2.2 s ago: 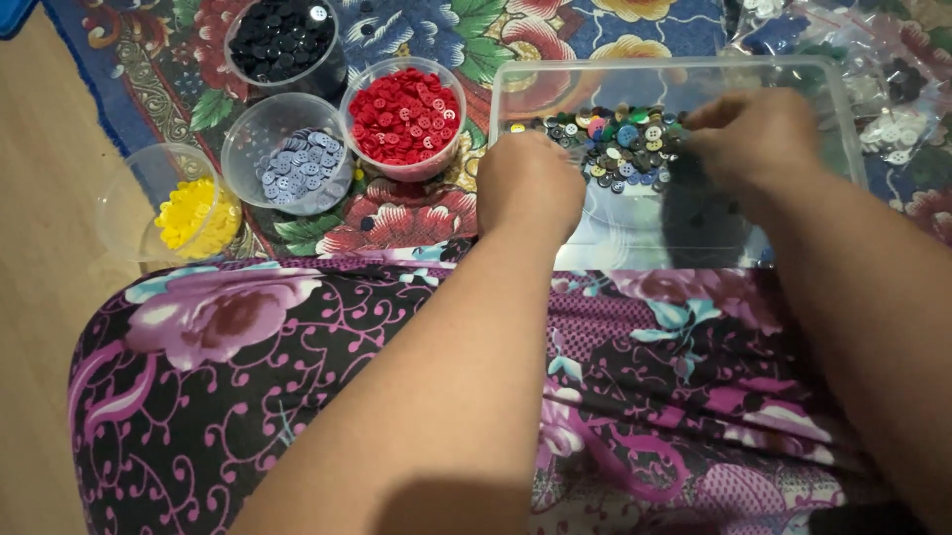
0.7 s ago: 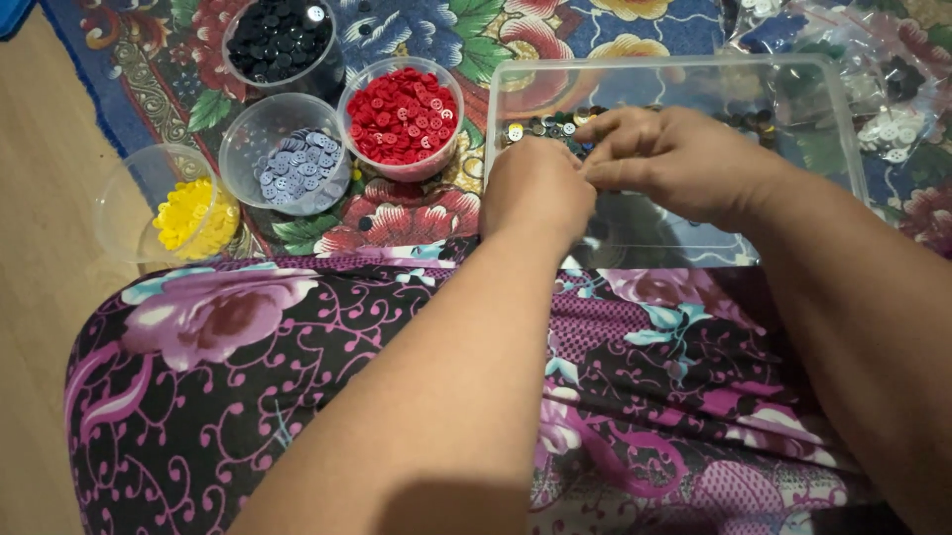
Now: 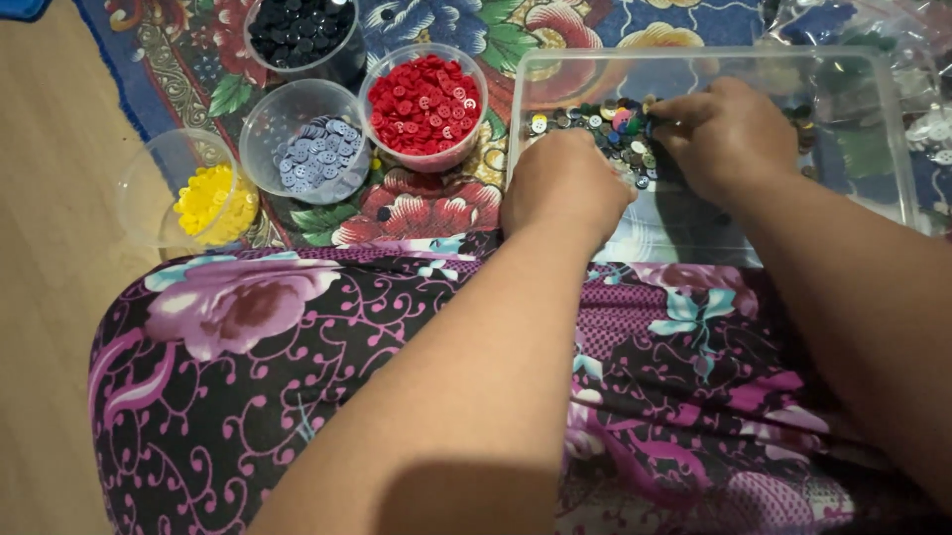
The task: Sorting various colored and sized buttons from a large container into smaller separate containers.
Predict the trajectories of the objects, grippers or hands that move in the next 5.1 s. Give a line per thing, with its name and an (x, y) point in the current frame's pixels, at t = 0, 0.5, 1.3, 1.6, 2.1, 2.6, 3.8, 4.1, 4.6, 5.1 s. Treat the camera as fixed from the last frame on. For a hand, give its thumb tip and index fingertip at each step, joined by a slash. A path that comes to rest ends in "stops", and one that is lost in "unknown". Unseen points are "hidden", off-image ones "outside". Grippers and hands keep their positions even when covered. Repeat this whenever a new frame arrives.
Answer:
left hand: (623, 195)/(600, 181) (620, 196)/(601, 187) (595, 182)/(594, 180) (603, 187)/(593, 181) (597, 175)/(594, 179) (598, 184)/(593, 182) (577, 127)/(596, 129) (591, 131)/(602, 133) (583, 126)/(596, 127) (598, 130)/(605, 125)
right hand: (665, 137)/(665, 114) (679, 135)/(679, 119) (626, 151)/(636, 164) (645, 150)/(648, 144) (697, 148)/(670, 138) (725, 154)/(696, 148) (762, 165)/(748, 142) (714, 167)/(686, 131) (685, 189)/(731, 179) (683, 179)/(748, 148)

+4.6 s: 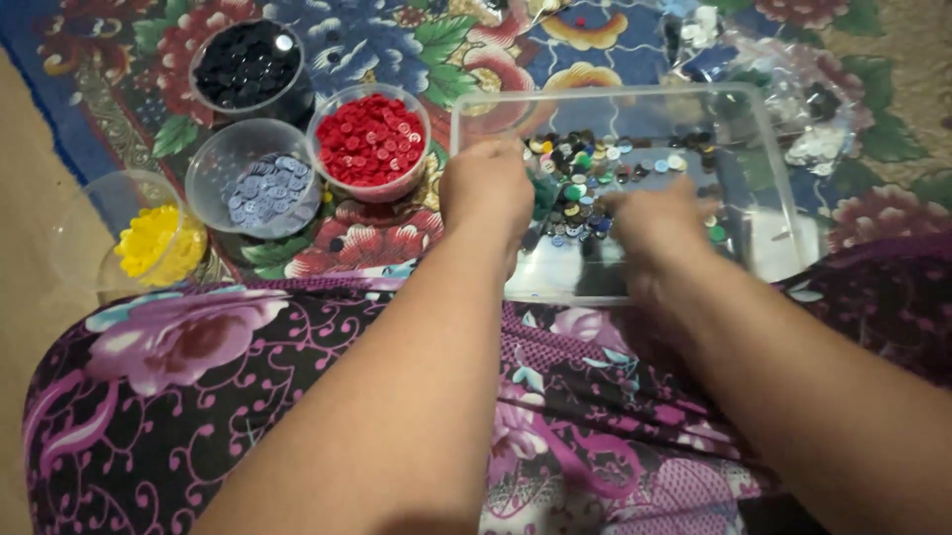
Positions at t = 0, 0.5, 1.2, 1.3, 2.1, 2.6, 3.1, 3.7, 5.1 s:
left hand: (516, 150)/(529, 151) (529, 153)/(536, 148) (533, 156)/(544, 154) (532, 157)/(544, 154) (525, 152)/(537, 152) (536, 158)/(546, 158) (502, 141)/(515, 152) (456, 120)/(463, 116) (530, 187)/(523, 182)
right hand: (614, 204)/(653, 193) (608, 194)/(661, 165) (588, 185)/(624, 162) (598, 180)/(644, 163) (604, 179)/(642, 171) (610, 188)/(613, 165) (536, 286)/(528, 297) (506, 283)/(494, 287) (562, 188)/(551, 177)

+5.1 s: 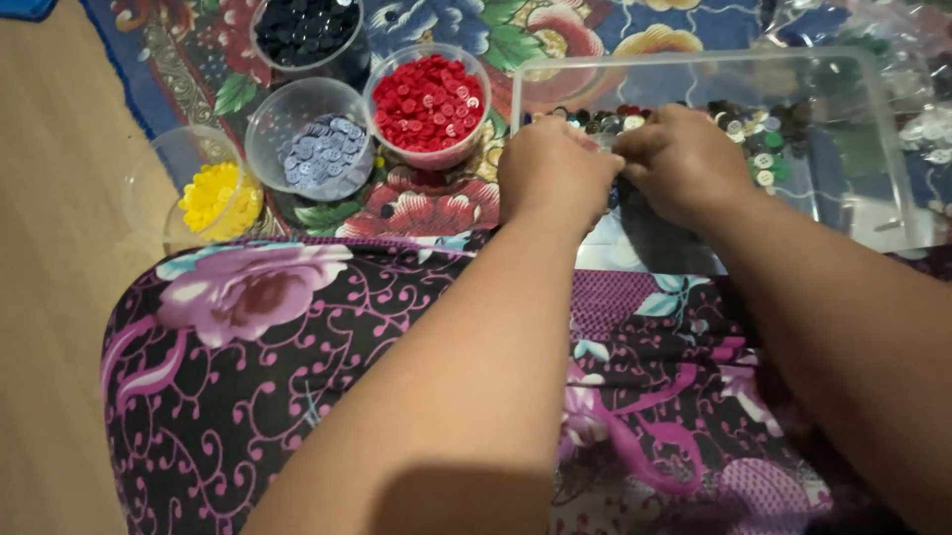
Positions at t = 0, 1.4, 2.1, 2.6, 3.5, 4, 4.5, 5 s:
small zip bag of green buttons: (605, 152) (606, 152) (621, 169) (671, 196) (664, 237) (678, 198) (690, 145) (667, 202)
left hand: (597, 164)/(589, 157) (597, 160)/(589, 157) (580, 211)/(590, 212) (665, 211)/(662, 196) (647, 220)/(641, 229) (662, 147)/(665, 168) (679, 178)/(678, 169) (662, 182)/(660, 184)
right hand: (628, 167)/(617, 154) (600, 164)/(597, 183) (646, 147)/(658, 171) (710, 164)/(701, 156) (686, 227)/(678, 226) (716, 146)/(705, 163) (743, 96)/(729, 108) (688, 172)/(681, 185)

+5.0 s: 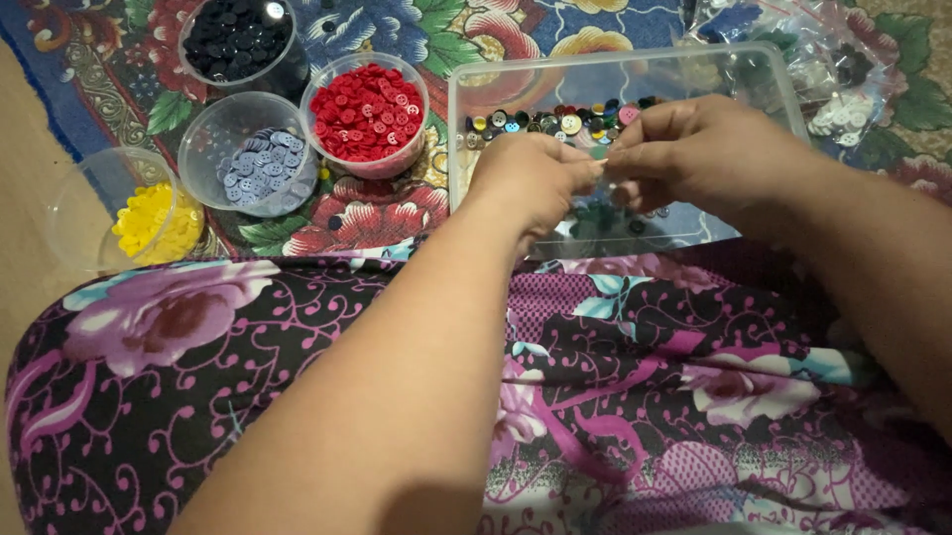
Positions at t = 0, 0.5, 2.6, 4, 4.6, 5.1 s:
small zip bag of green buttons: (599, 196) (716, 94) hidden hidden hidden hidden
small clear zip bag: hidden hidden hidden (572, 235) (563, 201) (577, 198)
left hand: (593, 177)/(593, 179) (582, 183)/(568, 191) (586, 184)/(571, 198) (572, 216)/(553, 209) (543, 147)/(530, 182) (566, 167)/(553, 178)
right hand: (615, 166)/(611, 179) (764, 53)/(759, 67) (894, 157)/(889, 160) (587, 218)/(593, 216) (583, 176)/(579, 171) (607, 167)/(601, 170)

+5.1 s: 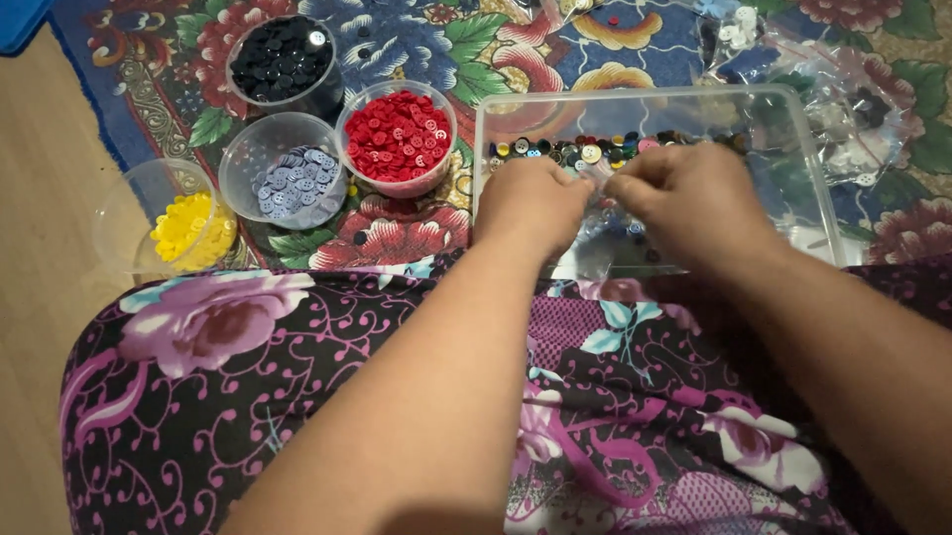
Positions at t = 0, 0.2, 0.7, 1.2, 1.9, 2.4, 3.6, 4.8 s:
small clear zip bag: (595, 220) (598, 208) (596, 218) (613, 217) (610, 210) (606, 203) (575, 193) (584, 196)
left hand: (585, 190)/(572, 199) (594, 182)/(570, 198) (583, 192)/(583, 203) (629, 170)/(592, 209) (581, 202)/(570, 203) (583, 199)/(581, 194) (584, 219)/(548, 206) (586, 225)/(558, 220)
right hand: (625, 191)/(619, 193) (614, 194)/(623, 186) (598, 198)/(609, 209) (603, 180)/(600, 190) (623, 192)/(621, 203) (607, 216)/(625, 211) (632, 174)/(626, 160) (679, 169)/(684, 168)

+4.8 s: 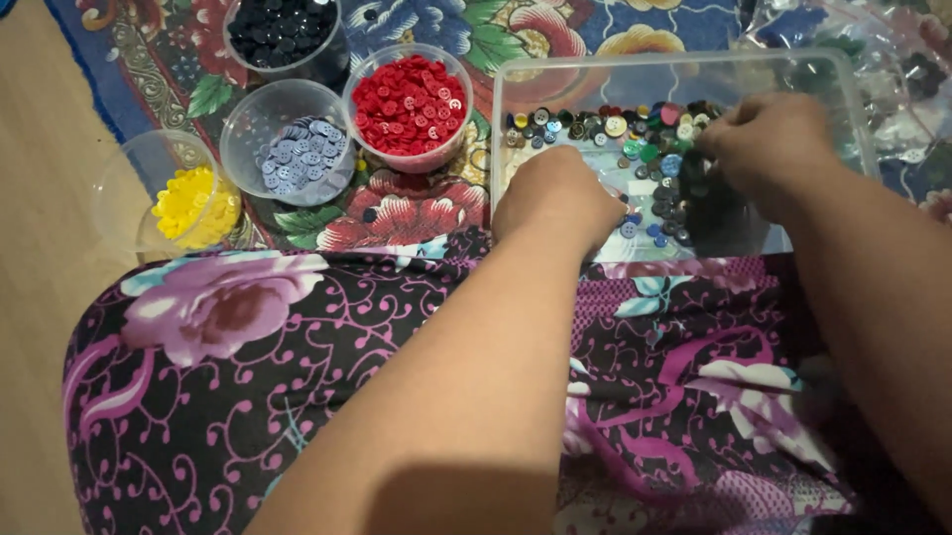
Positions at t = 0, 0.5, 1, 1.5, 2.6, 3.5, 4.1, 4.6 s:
small clear zip bag: (607, 175) (601, 174) (589, 159) (587, 160) (592, 158) hidden hidden hidden
left hand: (609, 207)/(577, 201) (609, 208)/(576, 200) (559, 165)/(558, 154) (554, 163)/(553, 153) (581, 180)/(576, 172) (578, 173)/(562, 174) (580, 178)/(561, 174) (568, 173)/(548, 166)
right hand: (710, 144)/(714, 143) (690, 158)/(681, 146) (622, 205)/(625, 196) (624, 189)/(624, 175) (659, 145)/(660, 134) (651, 186)/(659, 172) (624, 190)/(635, 187) (599, 144)/(600, 136)

